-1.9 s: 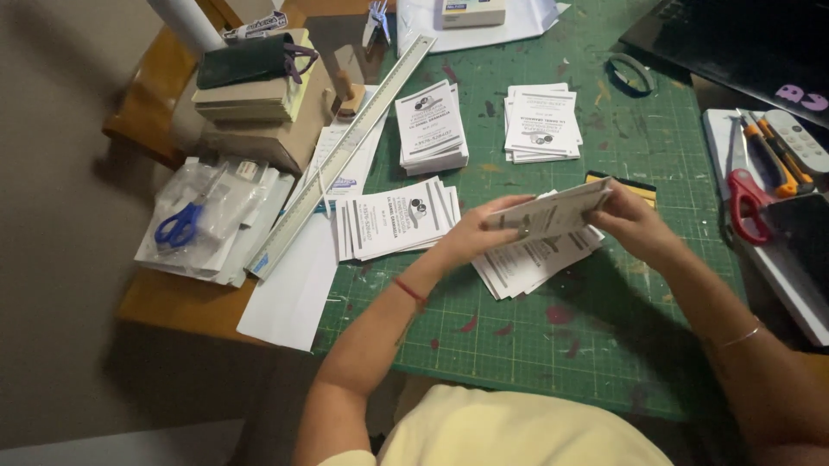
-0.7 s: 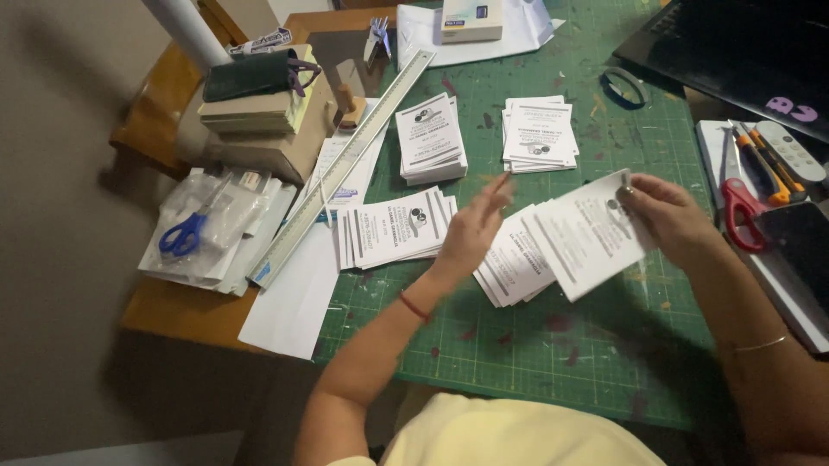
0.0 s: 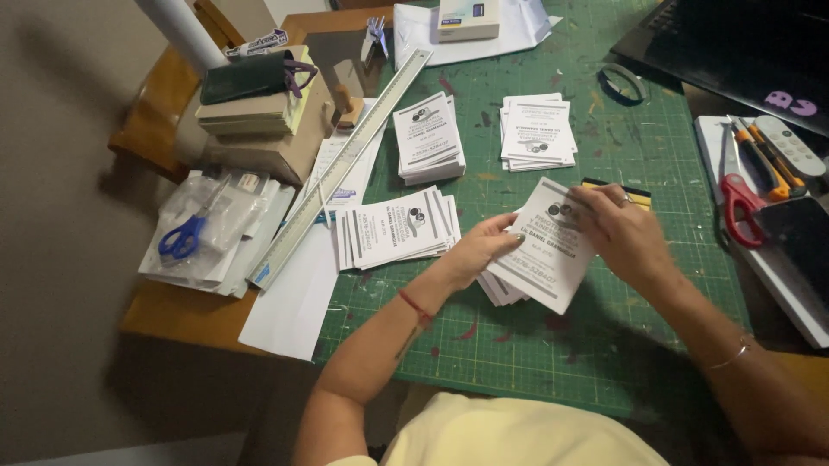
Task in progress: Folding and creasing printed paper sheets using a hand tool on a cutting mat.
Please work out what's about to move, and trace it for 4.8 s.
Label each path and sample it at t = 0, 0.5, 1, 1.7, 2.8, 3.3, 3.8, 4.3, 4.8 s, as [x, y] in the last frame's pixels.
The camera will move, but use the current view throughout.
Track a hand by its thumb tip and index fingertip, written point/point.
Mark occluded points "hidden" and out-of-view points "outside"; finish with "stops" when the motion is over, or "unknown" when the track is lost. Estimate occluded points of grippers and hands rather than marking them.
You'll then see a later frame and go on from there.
bunch of printed white flyers: [545, 245] [542, 261] [540, 263] [541, 269] [534, 271] [532, 270] [531, 272] [530, 270] [526, 266]
right hand: [580, 216]/[569, 190] [568, 223]/[556, 205] [561, 229]/[547, 208] [582, 225]/[569, 232] [572, 226]/[568, 235] [569, 228]/[566, 219] [563, 227]/[565, 218] [566, 229]/[568, 224] [563, 237]/[559, 226]

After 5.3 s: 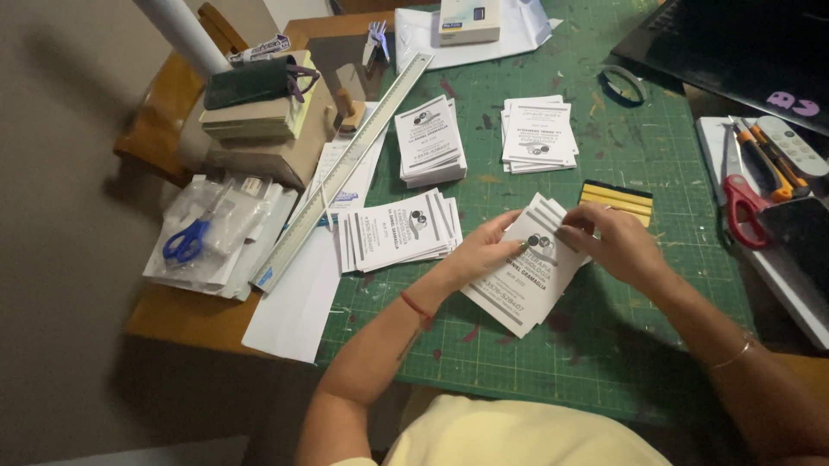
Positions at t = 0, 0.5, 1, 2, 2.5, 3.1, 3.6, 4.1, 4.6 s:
left hand: [524, 250]/[534, 212] [525, 252]/[536, 213] [523, 246]/[532, 208] [522, 249]/[532, 210] [522, 250]/[533, 210] [521, 255]/[535, 217] [522, 256]/[531, 220] [512, 244]/[519, 213] [515, 246]/[517, 214]
right hand: [568, 235]/[562, 222] [575, 235]/[565, 223] [566, 237]/[561, 244] [568, 227]/[561, 239] [572, 225]/[566, 213] [563, 239]/[559, 236] [564, 239]/[564, 235] [588, 223]/[594, 201] [604, 230]/[605, 204]

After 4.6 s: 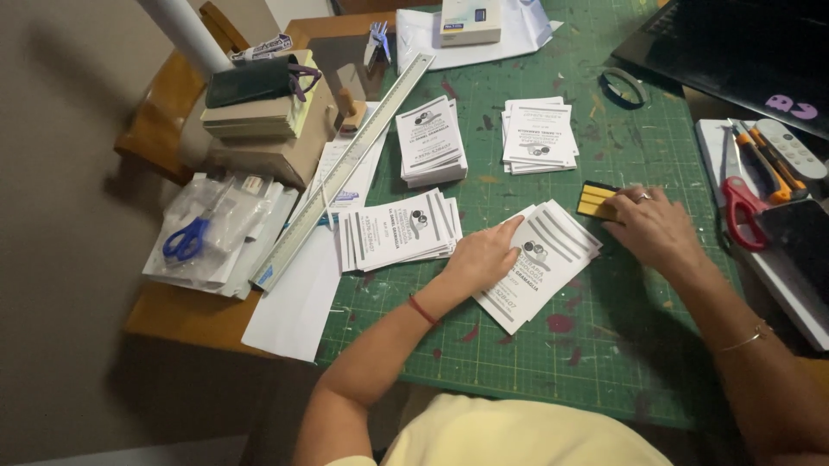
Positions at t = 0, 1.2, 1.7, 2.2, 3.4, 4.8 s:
yellow squeegee with black edge: [606, 202] [605, 191] [608, 190] [559, 218] [590, 269] [632, 219]
left hand: [516, 247]/[519, 215] [517, 248]/[520, 213] [510, 241]/[515, 208] [510, 248]/[521, 212] [512, 242]/[528, 210] [537, 156]/[548, 137]
right hand: [606, 232]/[607, 206] [618, 215]/[606, 186] [633, 196]/[623, 183] [584, 214]/[567, 209] [600, 264]/[584, 265] [655, 222]/[633, 209]

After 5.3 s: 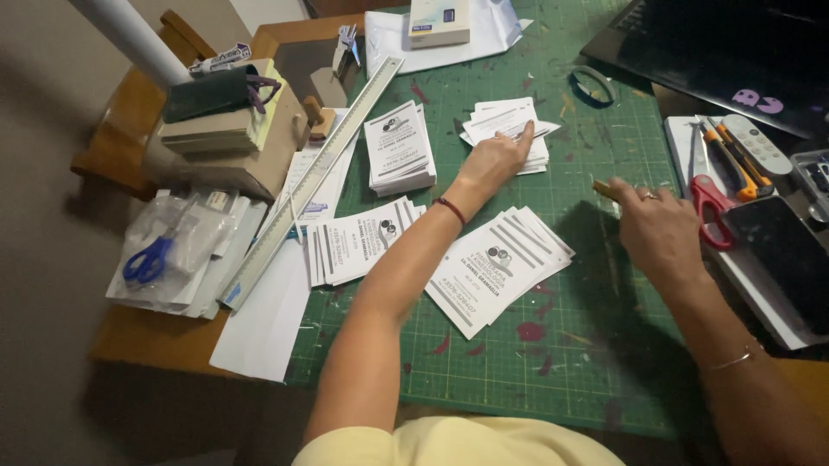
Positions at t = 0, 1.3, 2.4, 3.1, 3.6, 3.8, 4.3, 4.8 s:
yellow squeegee with black edge: [609, 192] [615, 230] [590, 207] [597, 189] [597, 194] [593, 191] [532, 220] [523, 236]
bunch of printed white flyers: [509, 128] [570, 170] [499, 246] [481, 250] [482, 241] [486, 251] [490, 263] [490, 264]
left hand: [494, 148]/[532, 125] [601, 206]/[574, 205] [494, 220]/[501, 217] [472, 222]/[477, 219] [469, 211]/[474, 207] [473, 228]/[480, 218] [475, 233]/[495, 205] [479, 244]/[497, 221]
right hand: [627, 205]/[612, 176] [614, 192]/[601, 198] [595, 212]/[586, 202] [606, 201]/[600, 187] [605, 201]/[597, 191] [605, 203]/[594, 186] [547, 223]/[535, 212] [527, 233]/[518, 230]

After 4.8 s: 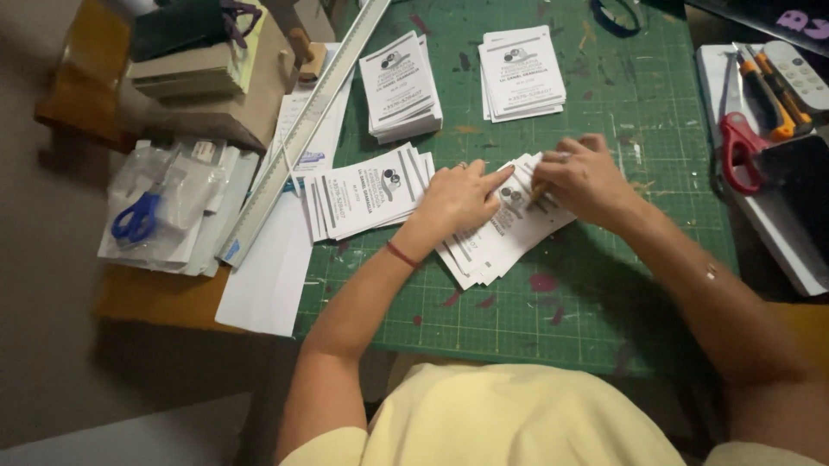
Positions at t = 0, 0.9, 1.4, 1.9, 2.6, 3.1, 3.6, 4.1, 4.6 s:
yellow squeegee with black edge: [540, 190] [575, 111] [544, 105] [550, 101] [556, 98] [545, 87] [586, 79] [586, 77] [577, 80]
left hand: [494, 200]/[513, 174] [497, 135]/[512, 113] [501, 134]/[507, 108] [499, 136]/[509, 117] [502, 136]/[511, 116] [504, 136]/[508, 108] [504, 134]/[506, 106] [510, 137]/[515, 112] [515, 131]/[510, 96]
right hand: [544, 187]/[535, 184] [571, 115]/[589, 95] [535, 108]/[549, 82] [548, 102]/[561, 78] [546, 102]/[559, 89] [543, 92]/[563, 66] [590, 76]/[602, 53] [591, 72]/[606, 44] [584, 74]/[595, 48]

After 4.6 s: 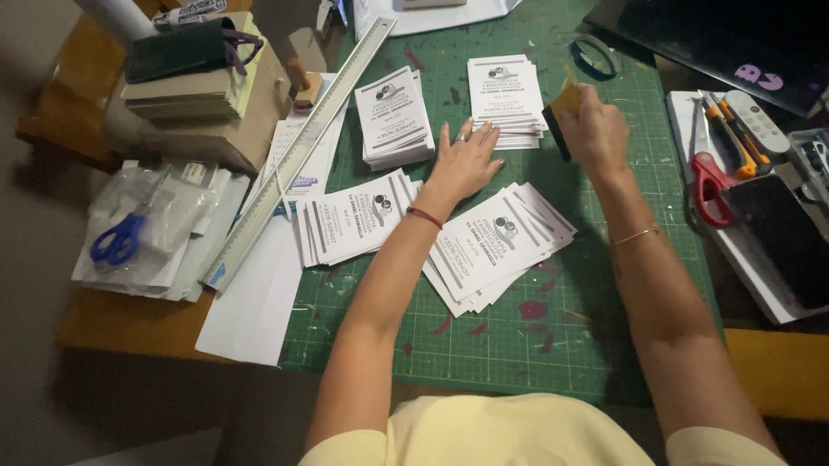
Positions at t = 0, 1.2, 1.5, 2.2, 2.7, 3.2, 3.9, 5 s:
yellow squeegee with black edge: [561, 115] [527, 118] [565, 111] [520, 117] [590, 120] [603, 124] [622, 131] [622, 131]
stack of printed white flyers: [505, 100] [505, 100] [505, 100] [505, 100] [505, 100] [505, 100] [508, 87] [508, 69]
left hand: [503, 161]/[498, 128] [495, 147]/[497, 124] [496, 151]/[499, 127] [495, 152]/[498, 125] [496, 153]/[498, 125] [495, 151]/[481, 109] [493, 150]/[485, 113] [492, 150]/[489, 119]
right hand: [567, 110]/[577, 87] [523, 116]/[544, 111] [565, 107]/[582, 95] [515, 129]/[536, 96] [578, 128]/[606, 109] [585, 112]/[611, 91] [535, 96]/[544, 94] [529, 94]/[532, 85]

